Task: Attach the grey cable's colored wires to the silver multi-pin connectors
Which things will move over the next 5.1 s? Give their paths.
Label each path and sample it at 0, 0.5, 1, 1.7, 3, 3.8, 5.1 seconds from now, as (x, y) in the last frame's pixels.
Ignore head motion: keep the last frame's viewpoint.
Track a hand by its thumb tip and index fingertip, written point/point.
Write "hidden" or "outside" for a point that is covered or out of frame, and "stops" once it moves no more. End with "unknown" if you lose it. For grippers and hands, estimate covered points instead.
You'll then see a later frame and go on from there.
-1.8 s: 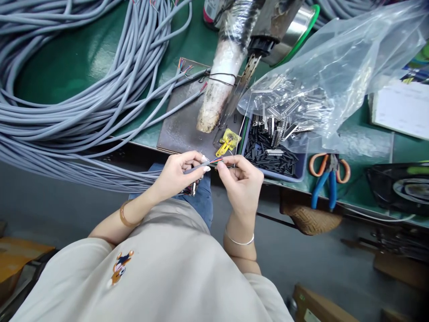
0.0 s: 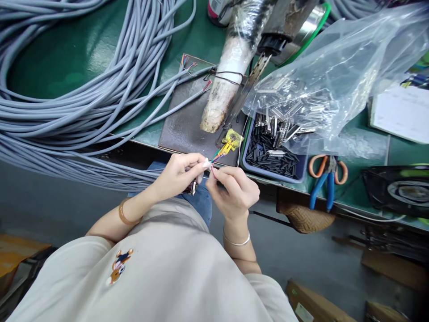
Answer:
thin silver solder wire: (240, 148) (242, 126) (239, 128) (245, 128) (246, 127) (244, 121) (244, 123)
left hand: (216, 164)/(205, 177) (215, 166)/(207, 177) (215, 169)/(205, 177) (216, 173)/(207, 174) (212, 166)/(206, 177) (214, 171)/(202, 181) (214, 171)/(202, 176)
right hand: (213, 171)/(209, 174) (217, 162)/(214, 162) (219, 162)/(216, 164) (218, 169)/(215, 166) (224, 165)/(222, 168) (215, 164)/(216, 168) (215, 165)/(213, 169)

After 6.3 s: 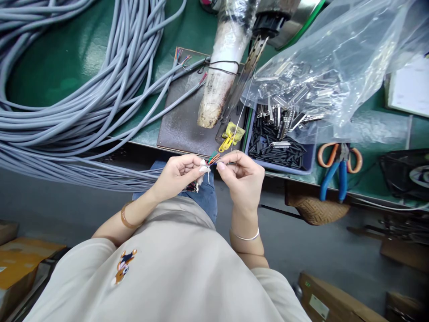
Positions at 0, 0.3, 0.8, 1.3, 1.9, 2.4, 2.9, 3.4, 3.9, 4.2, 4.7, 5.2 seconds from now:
grey cable with colored wires: (203, 166) (202, 166) (201, 171) (199, 173) (202, 164) (201, 163) (193, 199) (194, 153) (198, 149) (201, 150) (209, 154) (204, 147)
silver multi-pin connector: (281, 145) (281, 145) (281, 145) (281, 145) (281, 145) (281, 145) (281, 145) (283, 141) (321, 166) (278, 177) (228, 151) (219, 146)
thin silver solder wire: (240, 118) (241, 123) (242, 124) (239, 126) (244, 126) (257, 132) (269, 135) (282, 139) (296, 144) (271, 136) (242, 117) (239, 115)
left hand: (216, 172)/(204, 172) (212, 171)/(205, 167) (213, 174)/(207, 171) (214, 174)/(211, 172) (217, 168)/(207, 171) (209, 167)/(203, 173) (206, 221)/(192, 218) (203, 161)/(190, 160) (213, 161)/(193, 158) (210, 159)/(198, 157) (219, 159)/(209, 161) (214, 150)/(205, 154)
right hand: (216, 162)/(216, 166) (217, 165)/(215, 167) (218, 163)/(218, 169) (215, 166)/(216, 172) (225, 164)/(222, 156) (260, 174)/(251, 169) (290, 159)/(292, 167) (280, 144)/(283, 148) (308, 164)/(316, 184) (280, 174)/(289, 188) (232, 164)/(233, 165) (225, 159)/(230, 165)

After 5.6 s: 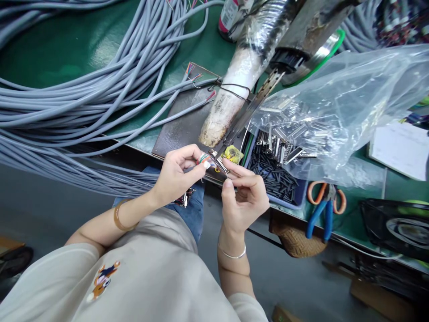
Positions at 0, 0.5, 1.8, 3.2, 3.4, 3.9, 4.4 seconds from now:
thin silver solder wire: (244, 139) (242, 139) (241, 138) hidden (240, 140) (238, 141) (235, 141)
right hand: (222, 179)/(227, 186) (220, 178)/(223, 183) (219, 176)/(221, 181) (215, 172)/(218, 177) (215, 176)/(217, 181) (215, 172)/(217, 176) (213, 174)/(215, 179)

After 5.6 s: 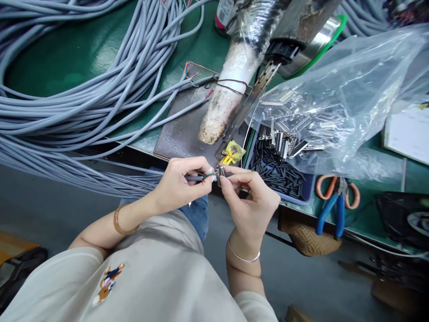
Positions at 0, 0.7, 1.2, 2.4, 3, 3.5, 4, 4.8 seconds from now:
grey cable with colored wires: (197, 178) (193, 184) (197, 187) (195, 183) (194, 172) (195, 165) (194, 164) (201, 161)
silver multi-pin connector: (219, 173) (221, 180) (222, 179) (214, 172) (213, 162) (216, 157) stops
thin silver solder wire: (249, 132) (238, 144) (248, 164) (247, 150) (244, 137) (244, 135) (247, 130) (247, 133)
left hand: (212, 179)/(207, 181) (206, 190)/(203, 183) (215, 190)/(210, 192) (212, 184)/(209, 182) (210, 171)/(201, 172) (210, 162)/(203, 164) stops
right hand: (221, 177)/(226, 185) (216, 187)/(219, 192) (254, 182)/(254, 181) (223, 182)/(222, 183) (217, 177)/(218, 179) (217, 170)/(219, 174) (218, 168)/(220, 174) (220, 171)/(220, 176)

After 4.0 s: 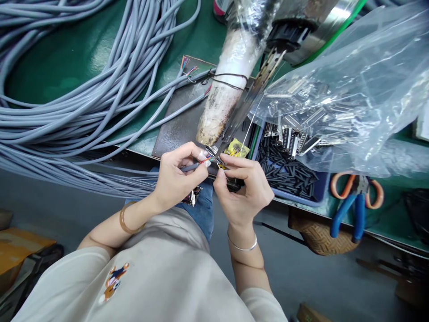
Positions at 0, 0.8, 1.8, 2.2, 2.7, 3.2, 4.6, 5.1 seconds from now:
grey cable with colored wires: (193, 166) (200, 163) (195, 176) (194, 182) (196, 174) (194, 166) (193, 165) (193, 169)
silver multi-pin connector: (215, 157) (214, 158) (213, 162) (211, 170) (212, 162) (214, 155) stops
thin silver solder wire: (249, 128) (249, 132) (247, 133) (246, 140) (241, 140) (243, 130) (244, 130) (243, 134)
left hand: (208, 163)/(203, 166) (211, 165)/(202, 167) (208, 176)/(208, 168) (198, 189)/(198, 187) (214, 176)/(202, 176) (209, 166)/(206, 169) stops
right hand: (218, 169)/(221, 176) (220, 173)/(221, 179) (221, 174)/(224, 179) (218, 181)/(221, 187) (217, 175)/(218, 178) (217, 166)/(219, 171) (217, 166)/(218, 167) (219, 168)/(220, 173)

